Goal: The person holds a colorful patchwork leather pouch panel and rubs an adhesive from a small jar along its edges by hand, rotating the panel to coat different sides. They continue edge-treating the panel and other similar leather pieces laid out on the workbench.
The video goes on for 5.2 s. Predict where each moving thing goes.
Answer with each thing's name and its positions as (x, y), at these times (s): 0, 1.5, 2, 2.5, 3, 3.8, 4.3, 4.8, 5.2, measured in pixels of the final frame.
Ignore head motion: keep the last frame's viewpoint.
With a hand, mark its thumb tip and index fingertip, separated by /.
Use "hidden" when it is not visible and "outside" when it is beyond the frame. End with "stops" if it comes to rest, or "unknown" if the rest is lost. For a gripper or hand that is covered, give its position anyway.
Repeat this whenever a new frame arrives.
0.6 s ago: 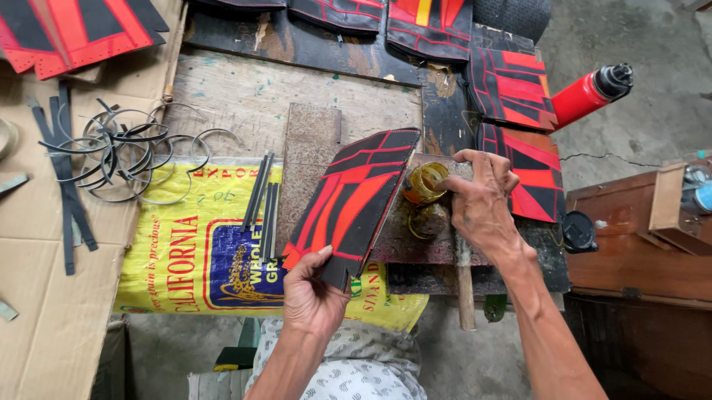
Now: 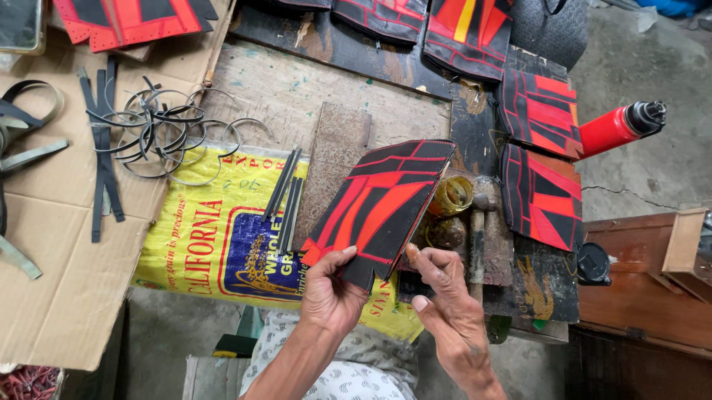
red and black patchwork leather panel: (378, 211) (376, 211) (375, 206) (365, 223) (331, 239) (330, 234) (337, 236) stops
left hand: (347, 251)/(351, 246) (345, 251)/(344, 247) (342, 252)/(343, 248) (347, 266)/(337, 237) (320, 280)/(305, 250) (312, 294)/(307, 253) (312, 302)/(314, 258) stops
right hand: (415, 306)/(408, 255) (476, 210)/(442, 185) (487, 194)/(455, 161) (507, 218)/(476, 197) (485, 210)/(457, 201) (472, 229)/(476, 210) (453, 249)/(463, 210) stops

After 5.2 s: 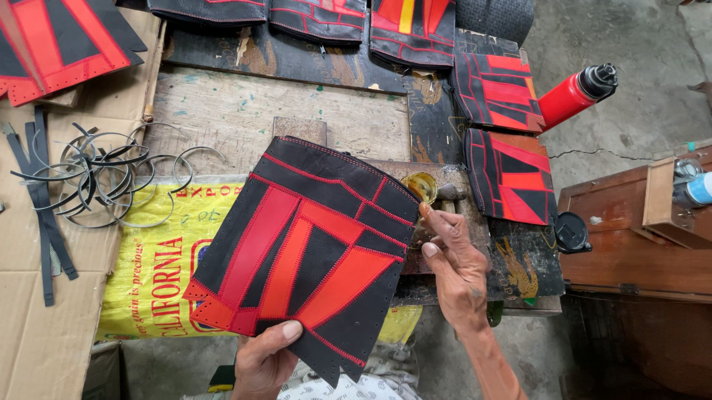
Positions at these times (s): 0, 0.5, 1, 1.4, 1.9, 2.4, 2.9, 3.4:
left hand: (288, 327)/(286, 279) (290, 325)/(289, 277) (288, 324)/(292, 280) (288, 323)/(291, 278) (289, 319)/(291, 273) (290, 317)/(292, 271) (292, 314)/(294, 269) (294, 312)/(301, 268)
right hand: (424, 249)/(427, 210) (427, 248)/(422, 218) (427, 248)/(416, 226) (427, 252)/(414, 232) (423, 263)/(407, 243) (426, 265)/(404, 253) (437, 263)/(416, 247) (416, 276)/(402, 254)

